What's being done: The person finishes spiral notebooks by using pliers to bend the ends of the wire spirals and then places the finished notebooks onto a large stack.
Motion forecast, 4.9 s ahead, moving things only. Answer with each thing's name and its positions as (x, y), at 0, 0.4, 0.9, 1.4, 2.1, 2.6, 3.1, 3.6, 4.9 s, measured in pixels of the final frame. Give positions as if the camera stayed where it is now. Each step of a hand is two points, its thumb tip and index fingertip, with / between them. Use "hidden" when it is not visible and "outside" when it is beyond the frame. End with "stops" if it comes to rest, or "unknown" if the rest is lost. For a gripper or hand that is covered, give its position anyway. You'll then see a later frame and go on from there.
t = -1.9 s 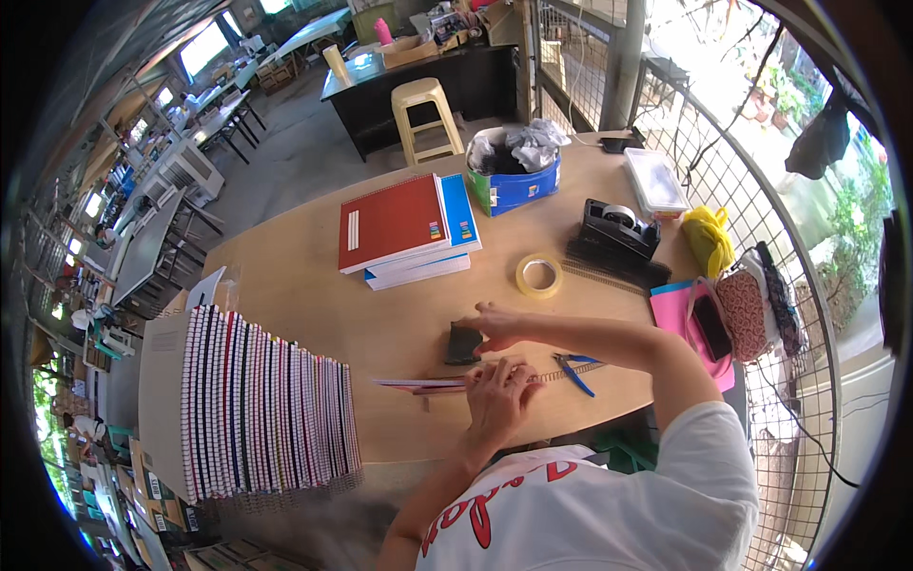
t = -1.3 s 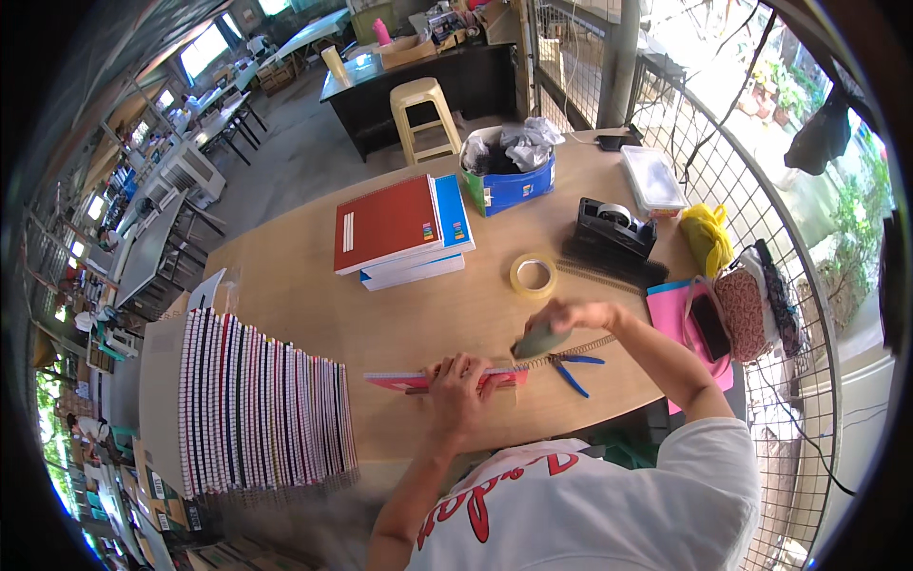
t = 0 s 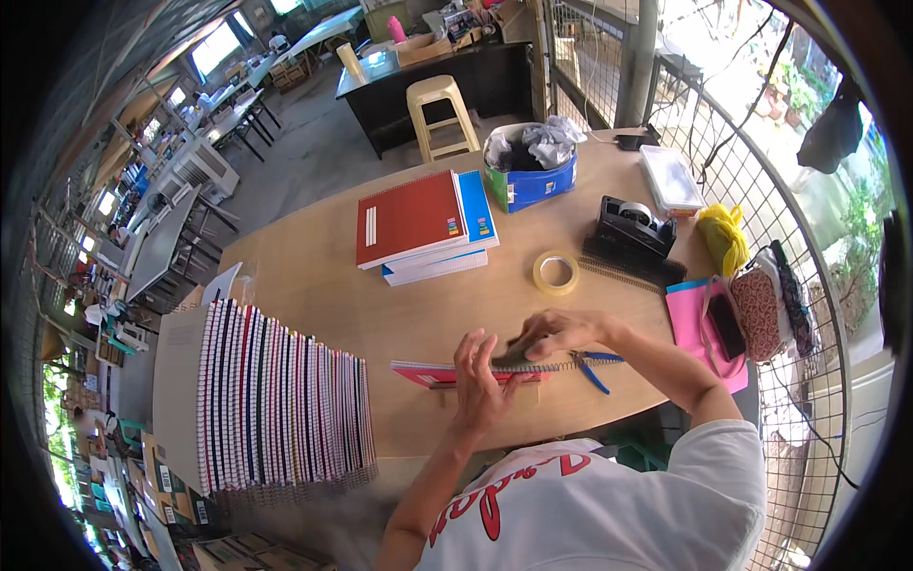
bright red notebook: (465, 375) (478, 376) (482, 379) (488, 375) (483, 376) (478, 378) (480, 376) (481, 373) (508, 367)
dark green rubber pad: (516, 351) (513, 351) (497, 358) (480, 349) (467, 349) (438, 358) (425, 352) (504, 329) (504, 329)
blue-handled pliers: (591, 365) (591, 365) (591, 365) (591, 365) (591, 365) (591, 365) (591, 365) (591, 365) (478, 342)
wire spiral: (556, 365) (530, 366) (537, 380) (523, 364) (510, 369) (498, 372) (488, 368) (484, 367) (468, 363)
left hand: (532, 376)/(491, 339) (476, 372)/(450, 370) (476, 377)/(453, 374) (460, 377)/(423, 370) (460, 378)/(417, 360) (458, 376)/(413, 362) (417, 373)/(397, 359) (421, 370)/(411, 361) (458, 357)/(450, 356)
right hand: (533, 357)/(521, 350) (523, 345)/(506, 347) (509, 360)/(492, 352) (492, 352)/(480, 346) (475, 359)/(459, 355) (455, 359)/(454, 357) (439, 356)/(436, 358) (563, 359)/(566, 330) (499, 349)/(487, 324)

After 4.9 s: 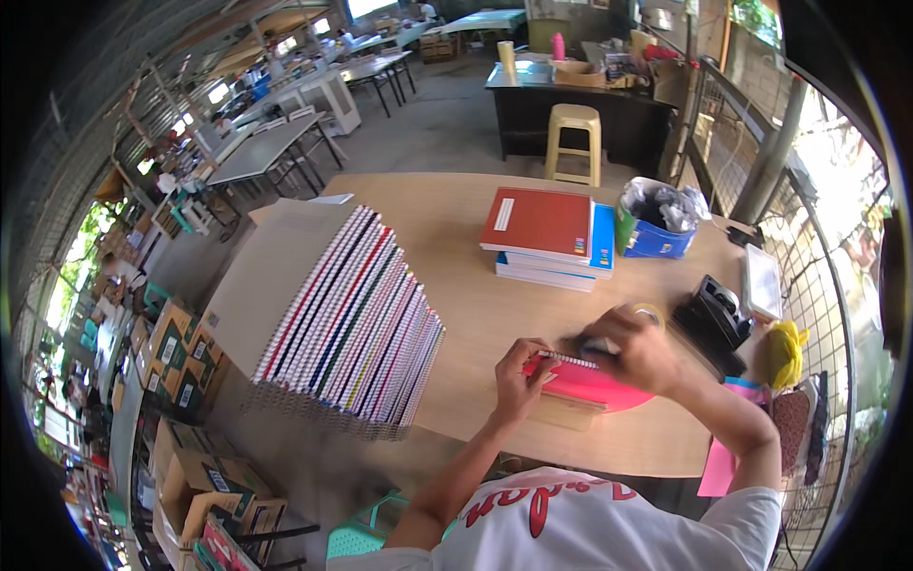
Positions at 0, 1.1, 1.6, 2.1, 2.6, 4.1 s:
bright red notebook: (589, 383) (258, 283) (276, 274) stops
rust-brown notebook: (538, 223) (538, 223) (538, 223) (534, 223) (543, 206) (549, 374)
blue-handled pliers: (596, 344) (332, 188) (474, 193) (635, 358) (651, 358) (651, 358)
left hand: (552, 357)/(546, 353) (185, 286)/(190, 272) (202, 342)/(190, 326) (482, 231)/(472, 233) (485, 221)/(480, 212) (594, 390)/(601, 361)
right hand: (601, 360)/(600, 334) (330, 220)/(337, 202) (445, 217)/(459, 173) (613, 374)/(625, 346) (593, 345)/(626, 301) (600, 395)/(597, 381)

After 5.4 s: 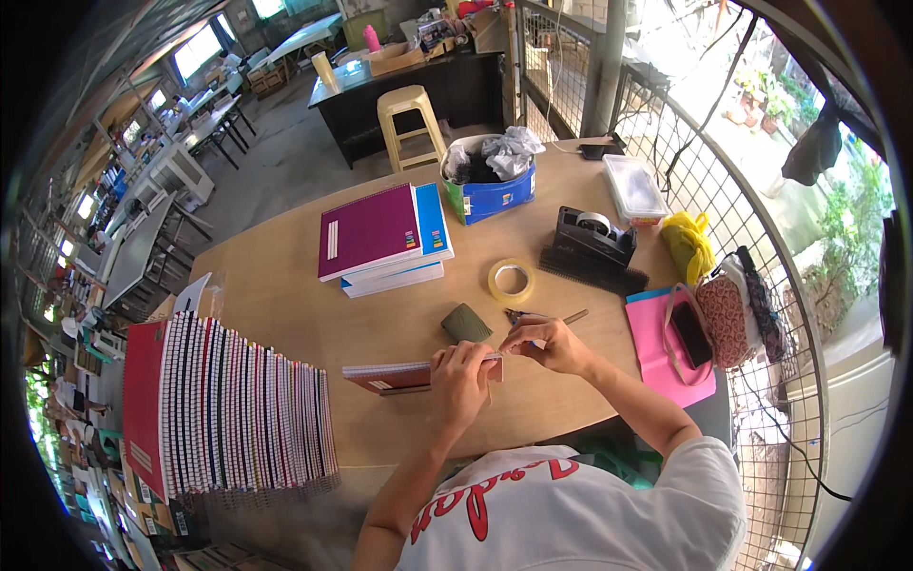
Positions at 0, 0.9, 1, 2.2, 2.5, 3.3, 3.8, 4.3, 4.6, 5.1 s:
rust-brown notebook: (421, 374) (426, 393) (425, 393) (416, 382) (421, 380) (415, 382) (414, 382) (418, 381) (416, 380) (426, 380)
dark green rubber pad: (465, 324) (465, 324) (465, 324) (465, 324) (465, 324) (490, 310) (511, 356) (493, 352) (488, 357) (470, 353)
wire spiral: (546, 331) (571, 340) (570, 340) (548, 365) (520, 368) (535, 365) (546, 368) (540, 369) (533, 369) (512, 371)
left hand: (492, 359)/(489, 353) (490, 407)/(498, 397) (490, 406)/(498, 397) (490, 376)/(488, 368) (501, 384)/(497, 375) (494, 381)/(481, 376) (492, 380)/(473, 372) (493, 379)/(461, 342) (494, 379)/(459, 342) (452, 381)/(420, 366)
right hand: (514, 351)/(504, 346) (521, 399)/(513, 395) (521, 398)/(513, 393) (503, 376)/(506, 367) (501, 361)/(498, 344) (491, 331)/(479, 313) (512, 358)/(504, 354) (500, 361)/(497, 350) (488, 359)/(483, 354) (476, 370)/(468, 353)

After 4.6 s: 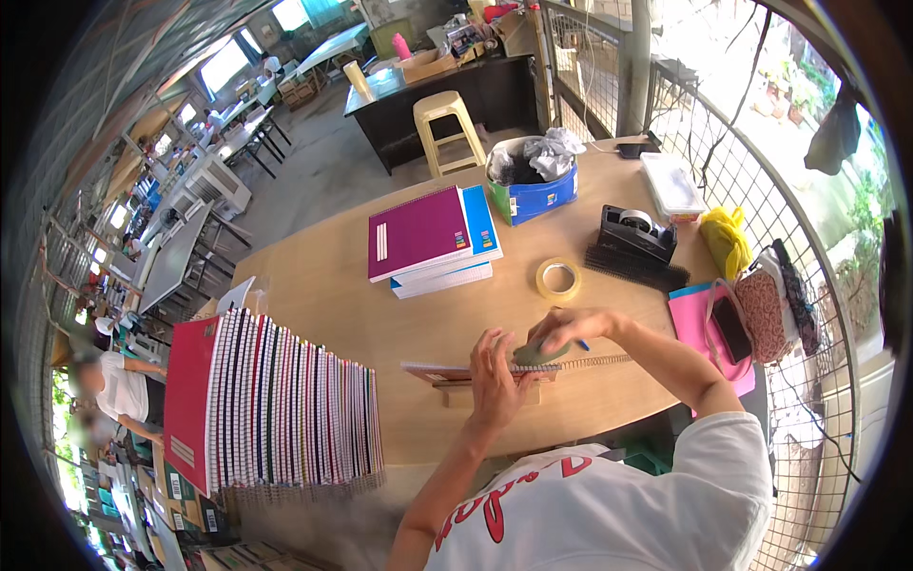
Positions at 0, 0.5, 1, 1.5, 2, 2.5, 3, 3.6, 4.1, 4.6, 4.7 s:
rust-brown notebook: (471, 374) (480, 374) (480, 377) (488, 376) (483, 379) (485, 376) (480, 377) (478, 375) (499, 370) (513, 363) (516, 363)
dark green rubber pad: (539, 351) (521, 349) (501, 344) (488, 349) (469, 356) (470, 353) (448, 351) (438, 355) (470, 346) stops
blue-handled pliers: (581, 341) (581, 341) (581, 341) (581, 341) (581, 341) (581, 341) (581, 341) (581, 341) (572, 325) (452, 313) (447, 315)
wire spiral: (582, 363) (562, 366) (545, 364) (539, 366) (523, 373) (522, 370) (503, 367) (503, 372) (506, 358) (522, 351) (524, 351)
left hand: (545, 372)/(513, 336) (504, 376)/(473, 361) (504, 375)/(465, 349) (462, 373)/(425, 366) (461, 374)/(428, 366) (454, 371)/(426, 365) (458, 373)/(421, 356) (429, 370)/(401, 354) (443, 364)/(434, 360) (463, 357)/(437, 324) (466, 355)/(438, 321)
right hand: (540, 353)/(533, 349) (527, 365)/(518, 349) (502, 351)/(501, 342) (483, 357)/(480, 353) (481, 354)/(469, 349) (477, 364)/(473, 352) (448, 347)/(450, 354) (440, 359)/(443, 359) (577, 334)/(584, 308) (497, 326)/(471, 308) (487, 326)/(464, 317)

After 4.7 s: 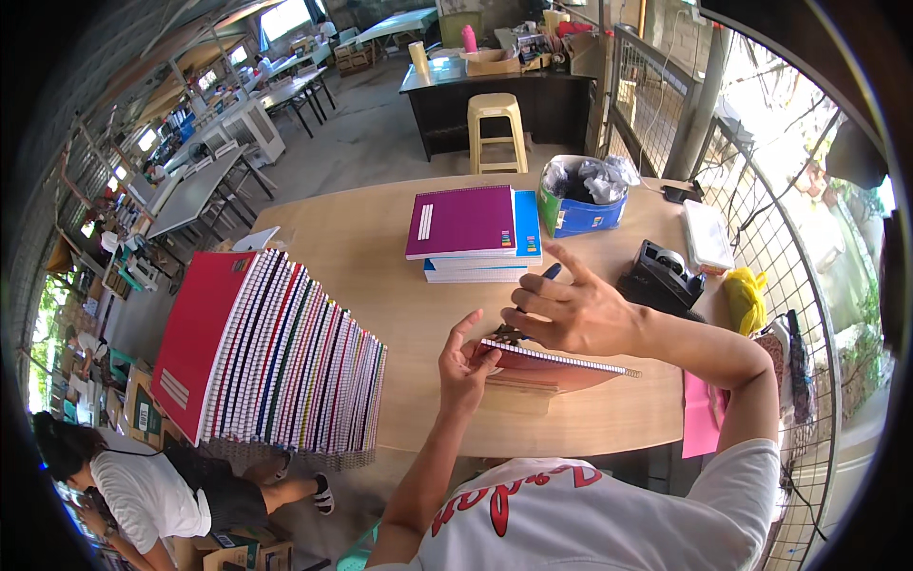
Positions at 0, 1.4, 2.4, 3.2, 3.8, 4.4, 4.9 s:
rust-brown notebook: (549, 368) (282, 237) (202, 327) stops
purple notebook: (461, 221) (461, 221) (461, 221) (456, 227) (474, 302) (432, 342) (503, 355)
blue-handled pliers: (536, 304) (452, 155) (385, 214) (605, 349) stops
wire spiral: (558, 358) (407, 270) hidden hidden hidden hidden hidden
left hand: (501, 351)/(479, 311) (245, 358)/(178, 350) (160, 454)/(144, 445) (411, 245)/(400, 241) (422, 329)/(409, 307) (405, 353)/(394, 333) (474, 376)/(445, 354)
right hand: (539, 326)/(520, 312) (434, 145)/(450, 93) (358, 239)/(376, 203) (541, 401)/(532, 363) (532, 314)/(533, 310) (484, 348)/(485, 340) (552, 372)/(548, 370)

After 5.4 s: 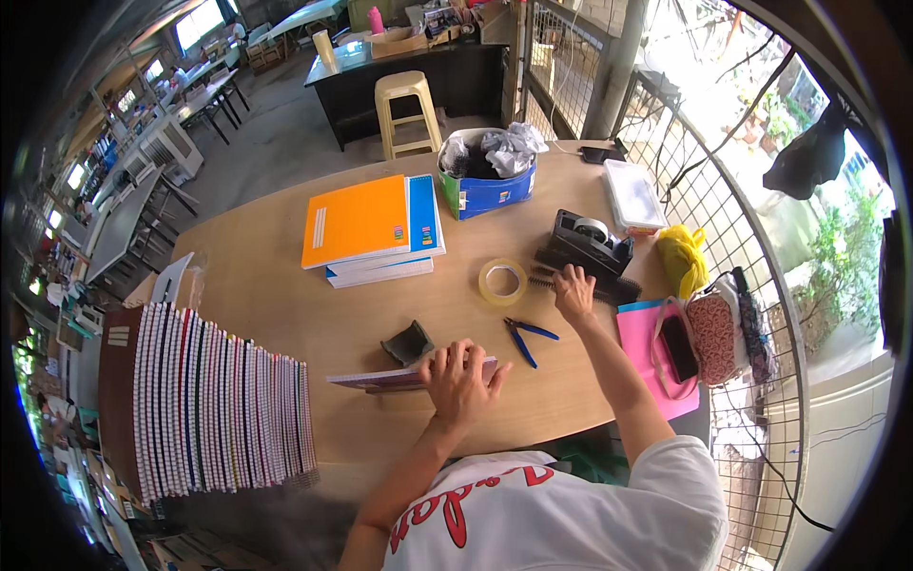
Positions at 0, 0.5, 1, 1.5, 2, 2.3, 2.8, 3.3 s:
purple notebook: (407, 378) (406, 372) (404, 374) (412, 392) (412, 391) (411, 384) (411, 371) (432, 345)
wire spiral: (568, 285) (574, 290) (553, 353) (559, 367) (549, 352) (542, 359) (528, 359) hidden
left hand: (498, 362)/(482, 350) (503, 361)/(483, 352) (498, 365)/(489, 356) (479, 401)/(482, 397) (478, 402)/(484, 400) (480, 385)/(479, 381) (485, 366)/(482, 359) (510, 357)/(508, 333)
right hand: (558, 286)/(560, 281) (558, 293)/(543, 280) (525, 355)/(512, 341) (510, 391)/(502, 384) (510, 401)/(504, 394) (508, 387)/(502, 380) (512, 367)/(504, 358) (515, 351)/(508, 344)

